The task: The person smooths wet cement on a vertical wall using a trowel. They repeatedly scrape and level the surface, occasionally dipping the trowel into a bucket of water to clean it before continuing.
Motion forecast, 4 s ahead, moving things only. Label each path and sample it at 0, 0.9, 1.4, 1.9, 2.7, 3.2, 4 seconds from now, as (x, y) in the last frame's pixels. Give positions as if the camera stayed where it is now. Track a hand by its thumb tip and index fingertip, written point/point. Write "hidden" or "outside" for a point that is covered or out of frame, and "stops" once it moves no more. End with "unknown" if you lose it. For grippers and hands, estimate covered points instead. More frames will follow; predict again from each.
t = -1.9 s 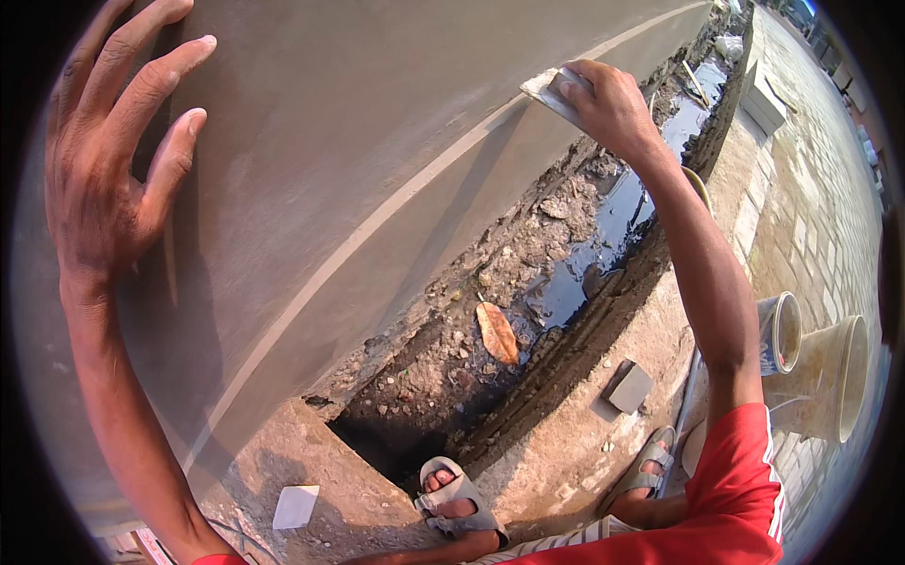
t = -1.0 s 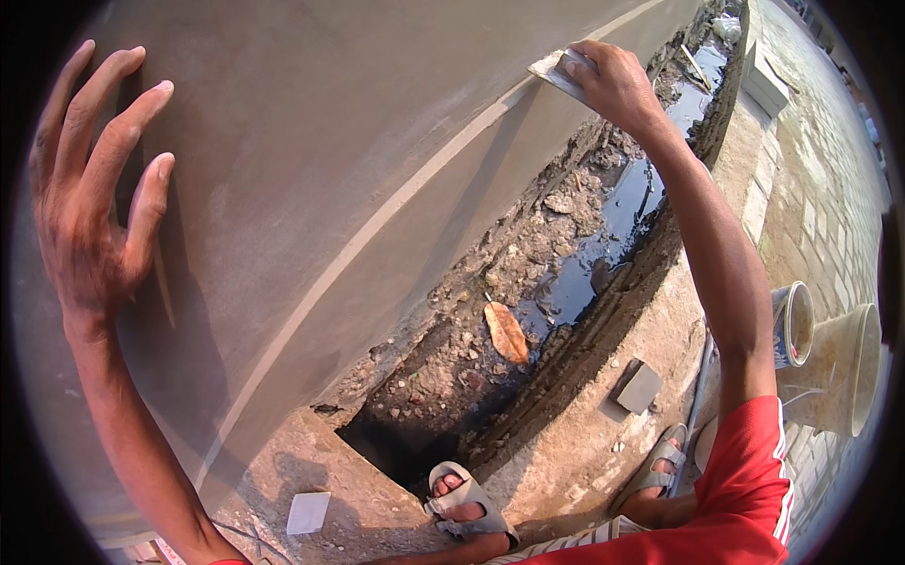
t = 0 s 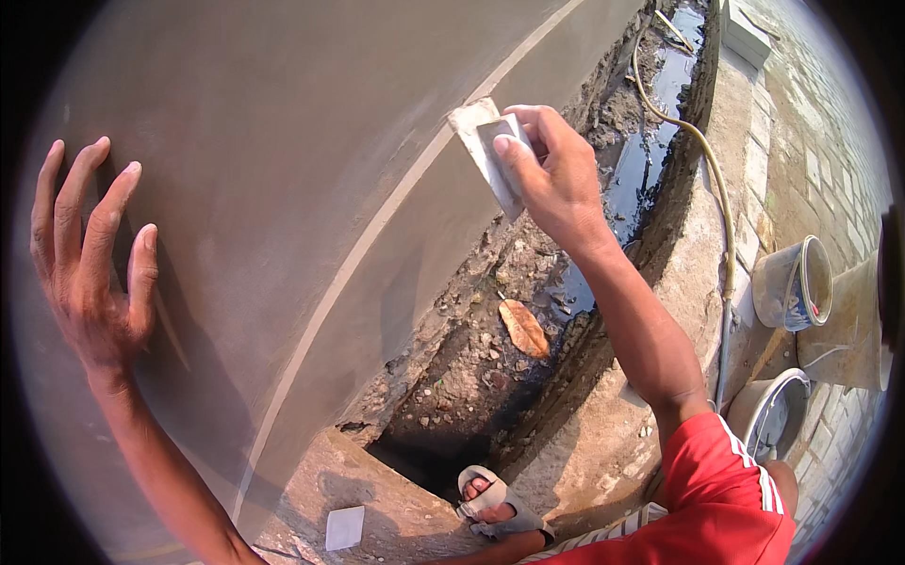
small white hand trowel: (492, 153) (501, 152) (492, 149) (515, 131) (479, 135) (503, 106) (488, 193)
right hand: (504, 142)/(510, 123) (513, 147)/(515, 129) (505, 143)/(505, 130) (527, 123)/(526, 107) (490, 129)/(487, 109) (517, 93)/(511, 79) (497, 183)/(500, 158)

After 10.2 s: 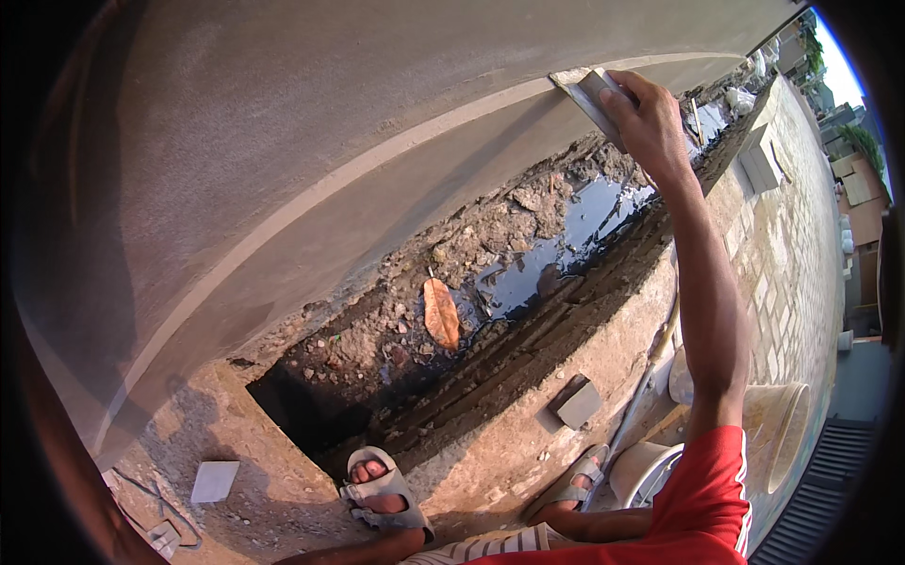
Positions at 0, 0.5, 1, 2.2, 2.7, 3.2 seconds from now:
small white hand trowel: (594, 100) (432, 173) (581, 115) (536, 95) (547, 97) (545, 108)
right hand: (608, 90)/(609, 77) (481, 156)/(488, 145) (593, 117)/(611, 105) (554, 110)/(554, 89) (560, 106)/(561, 90) (560, 120)/(560, 101)

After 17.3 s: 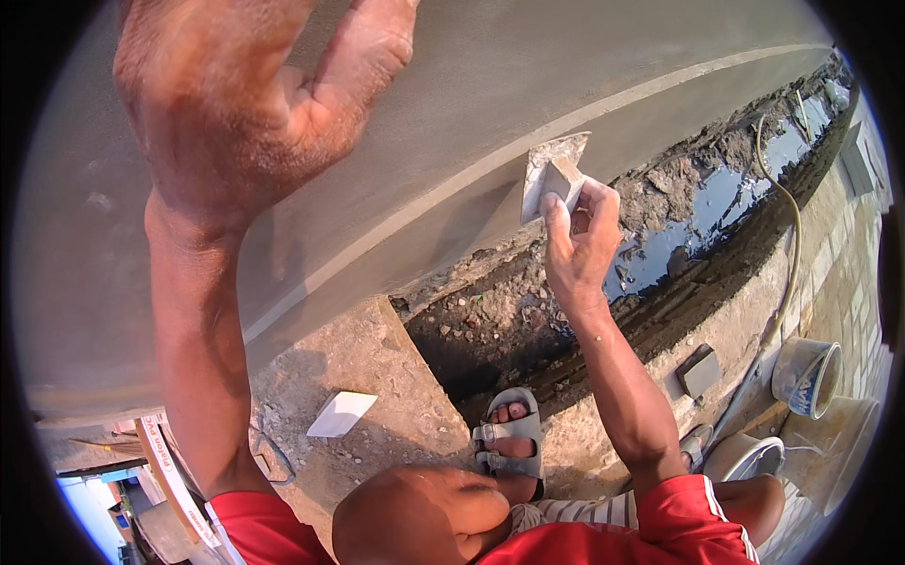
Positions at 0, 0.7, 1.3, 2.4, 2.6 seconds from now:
small white hand trowel: (554, 175) (495, 266) (616, 131) (448, 234) (512, 197)
right hand: (548, 207)/(567, 189) (509, 274)/(519, 253) (630, 125)/(637, 102) (462, 248)/(466, 200) (528, 205)/(537, 162)

